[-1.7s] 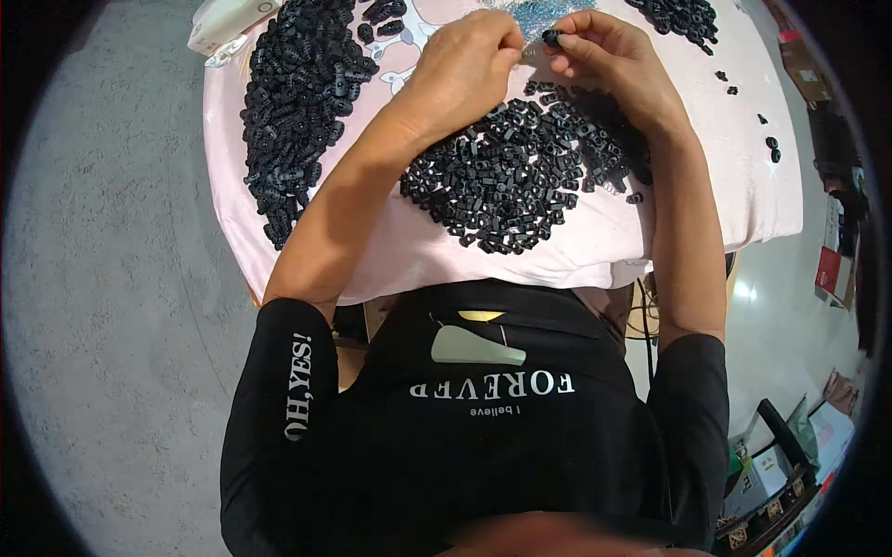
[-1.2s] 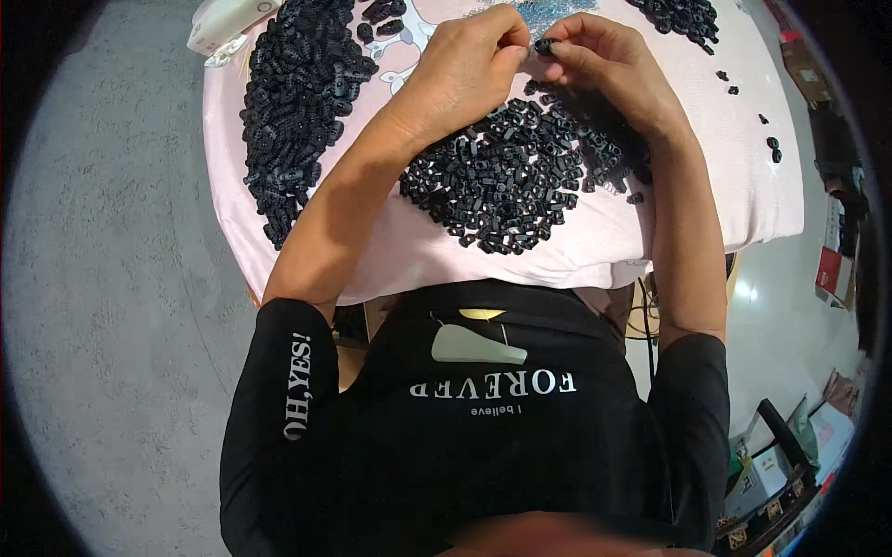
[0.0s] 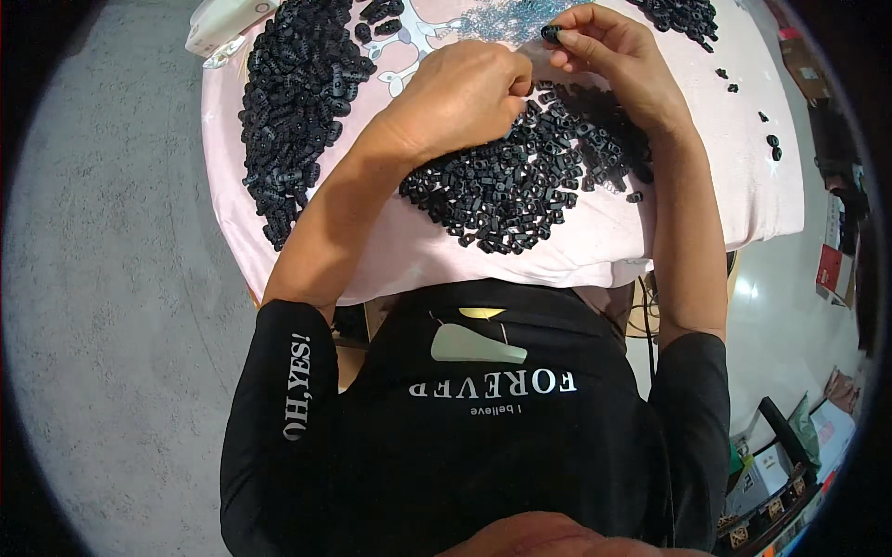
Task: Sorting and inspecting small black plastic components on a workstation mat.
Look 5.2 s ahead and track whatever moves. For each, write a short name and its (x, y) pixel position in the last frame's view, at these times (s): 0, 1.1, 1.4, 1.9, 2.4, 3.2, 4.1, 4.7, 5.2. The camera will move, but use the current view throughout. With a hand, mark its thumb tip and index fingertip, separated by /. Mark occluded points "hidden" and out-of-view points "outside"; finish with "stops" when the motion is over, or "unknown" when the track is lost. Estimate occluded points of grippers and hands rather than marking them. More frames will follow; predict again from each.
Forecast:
black plastic cord lock body: (551, 33) (547, 35) (547, 38) (544, 41) (537, 40) (540, 36) (546, 46) (537, 45) hidden
left hand: (518, 95)/(511, 90) (491, 59)/(499, 53) (518, 34)/(520, 37) (523, 39)/(535, 39) (521, 39)/(528, 41) (523, 40)/(529, 42) (552, 66)/(571, 40) (564, 58)/(574, 41) outside
right hand: (561, 30)/(555, 31) (559, 35)/(552, 35) (558, 34)/(548, 36) (554, 39)/(545, 39) (550, 39)/(544, 42) (569, 41)/(563, 46) (554, 32)/(532, 1) (563, 42)/(535, 10) (652, 0)/outside

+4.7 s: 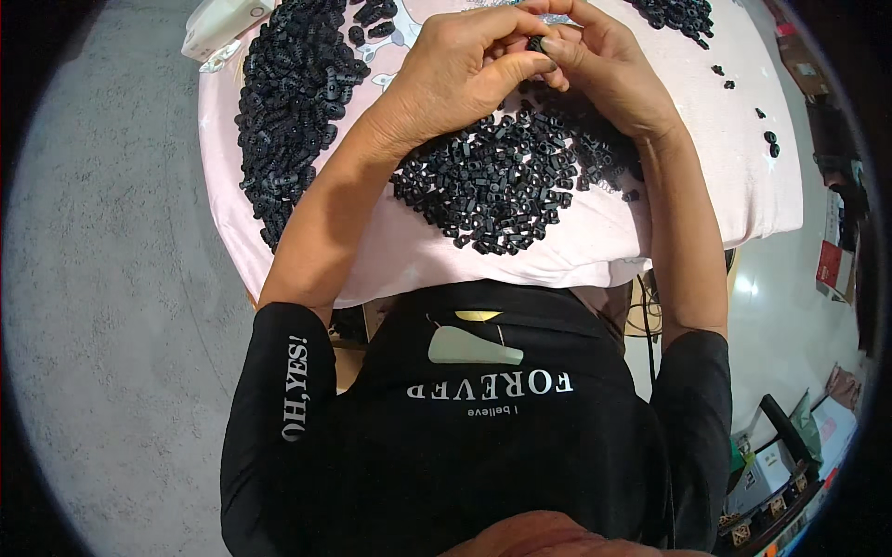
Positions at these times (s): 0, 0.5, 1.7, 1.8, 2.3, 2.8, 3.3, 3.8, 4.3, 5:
bunch of black plastic parts: hidden (680, 15) (643, 64) (641, 81) (654, 75) (654, 75) (654, 75) (654, 75) (653, 74) (631, 77)
left hand: (563, 57)/(573, 40) outside outside (431, 2)/outside (432, 2)/outside (440, 2)/outside (437, 5)/outside (450, 10)/outside (468, 22)/(471, 12) (477, 26)/(478, 16)
right hand: (562, 41)/(534, 9) outside (627, 55)/(627, 31) (621, 71)/(622, 47) (706, 7)/(710, 2) (682, 13)/(676, 4) outside outside (678, 60)/(674, 40) (630, 42)/(622, 11)

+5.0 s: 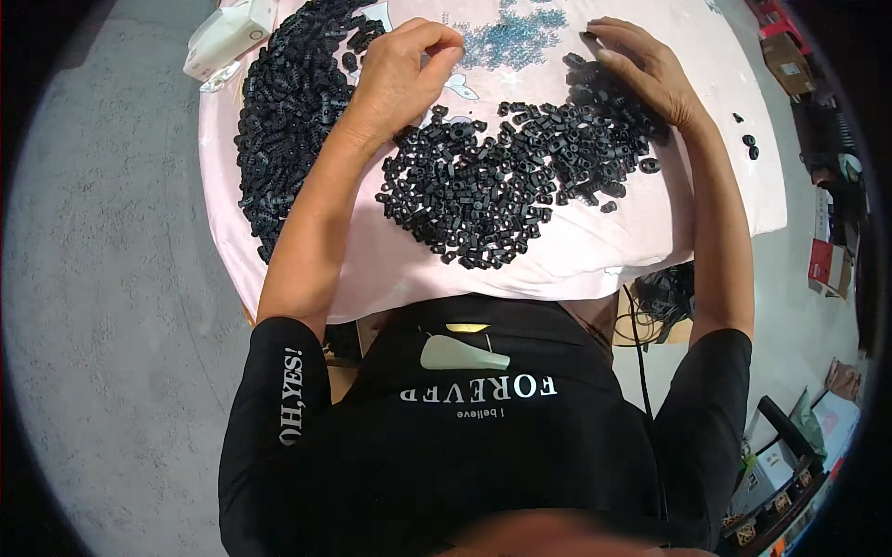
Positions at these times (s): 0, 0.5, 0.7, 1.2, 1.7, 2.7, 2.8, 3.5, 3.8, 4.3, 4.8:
bunch of black plastic parts: (604, 92) (586, 97) (580, 97) (598, 94) hidden hidden hidden hidden hidden hidden hidden
pile of small metal springs: (511, 39) (511, 39) (511, 39) (511, 39) (511, 39) (511, 39) (511, 39) (511, 39) (498, 27) (516, 33) (519, 32)
left hand: (456, 52)/(457, 42) (495, 82)/(499, 71) (501, 89)/(505, 78) (514, 89)/(532, 68) (523, 94)/(541, 84) (430, 48)/(439, 47) (427, 48)/(435, 47) (435, 38)/(444, 32) (455, 57)/(433, 24) (487, 45)/(491, 22) (487, 76)/(496, 70)
right hand: (603, 58)/(595, 28) (585, 97)/(575, 73) (579, 91)/(570, 75) (633, 41)/(633, 33) (577, 79)/(559, 71) (558, 62)/(543, 56) (562, 61)/(547, 55) (580, 53)/(563, 44) (611, 31)/(600, 23) (617, 3)/outside (668, 22)/(662, 16)

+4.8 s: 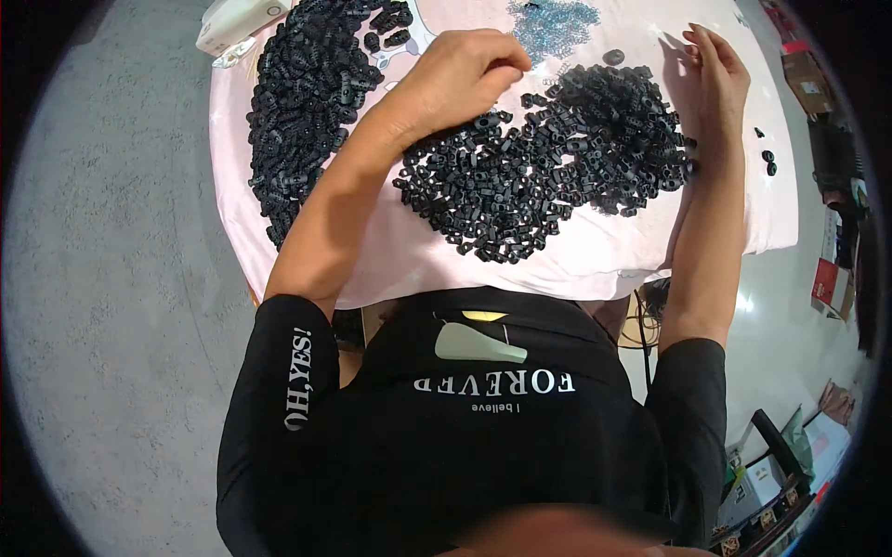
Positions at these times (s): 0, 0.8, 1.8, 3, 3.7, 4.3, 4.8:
black plastic cord lock body: (613, 57) (610, 61) (617, 49) (592, 45) (589, 45) (574, 59) (567, 76)
left hand: (512, 68)/(521, 63) (516, 99)/(515, 90) (518, 90)/(518, 86) (540, 79)/(542, 77) (517, 85)/(518, 82) (526, 70)/(533, 67) (529, 72)/(542, 64)
right hand: (694, 30)/(689, 23) (620, 63)/(610, 49) (621, 45)/(608, 42) (604, 50)/(592, 37) (601, 48)/(593, 38) (587, 61)/(580, 49) (572, 75)/(568, 71)

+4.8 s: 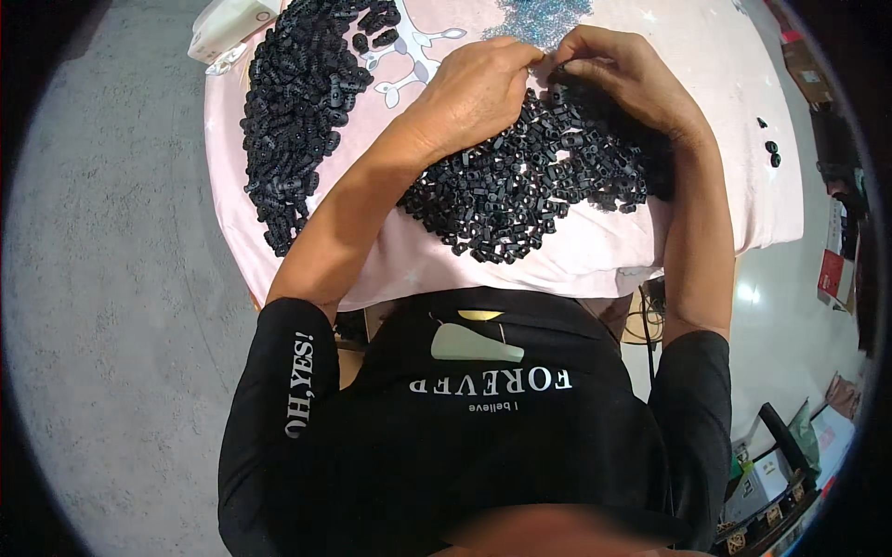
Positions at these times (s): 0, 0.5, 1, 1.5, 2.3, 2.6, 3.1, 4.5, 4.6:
black plastic cord lock body: (562, 70) (572, 44) (562, 50) (570, 41) (555, 47) (557, 49) (557, 56) (586, 14) (582, 15)
left hand: (523, 66)/(537, 57) (531, 48)/(534, 41) (538, 49)/(539, 46) (541, 55)/(545, 48) (530, 44)/(533, 41) (532, 44)/(533, 38) (537, 55)/(536, 49) (494, 58)/(487, 52) (488, 56)/(484, 55)
right hand: (569, 67)/(564, 64) (581, 38)/(572, 35) (612, 63)/(600, 56) (574, 54)/(564, 37) (565, 60)/(554, 39) (602, 83)/(597, 63) (602, 81)/(598, 74) (593, 15)/(582, 14) (593, 17)/(580, 13)

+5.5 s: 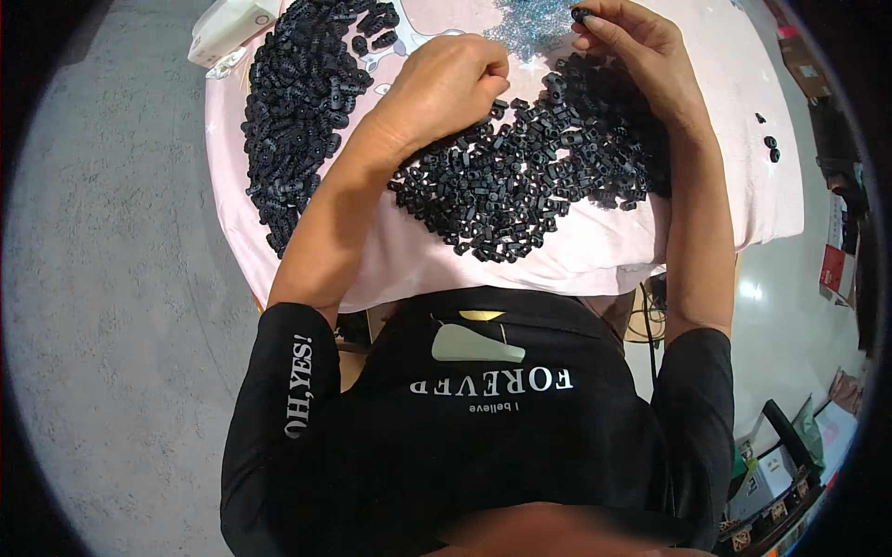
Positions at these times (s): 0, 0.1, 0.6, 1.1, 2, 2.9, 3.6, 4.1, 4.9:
black plastic cord lock body: (580, 15) (579, 15) (562, 29) (555, 45) (552, 49) (544, 49) (552, 59) (561, 67) (378, 13)
left hand: (503, 81)/(495, 74) (497, 81)/(492, 73) (496, 80)/(500, 75) (528, 48)/(534, 45) (530, 48)/(536, 47) (526, 50)/(530, 51) (546, 79)/(564, 46) (562, 89)/(574, 58) (377, 23)/(366, 11)
right hand: (589, 17)/(577, 15) (589, 17)/(577, 16) (573, 32)/(563, 31) (566, 49)/(547, 38) (565, 51)/(550, 39) (558, 52)/(546, 46) (562, 49)/(548, 26) (607, 91)/(583, 47) (606, 32)/(605, 30)

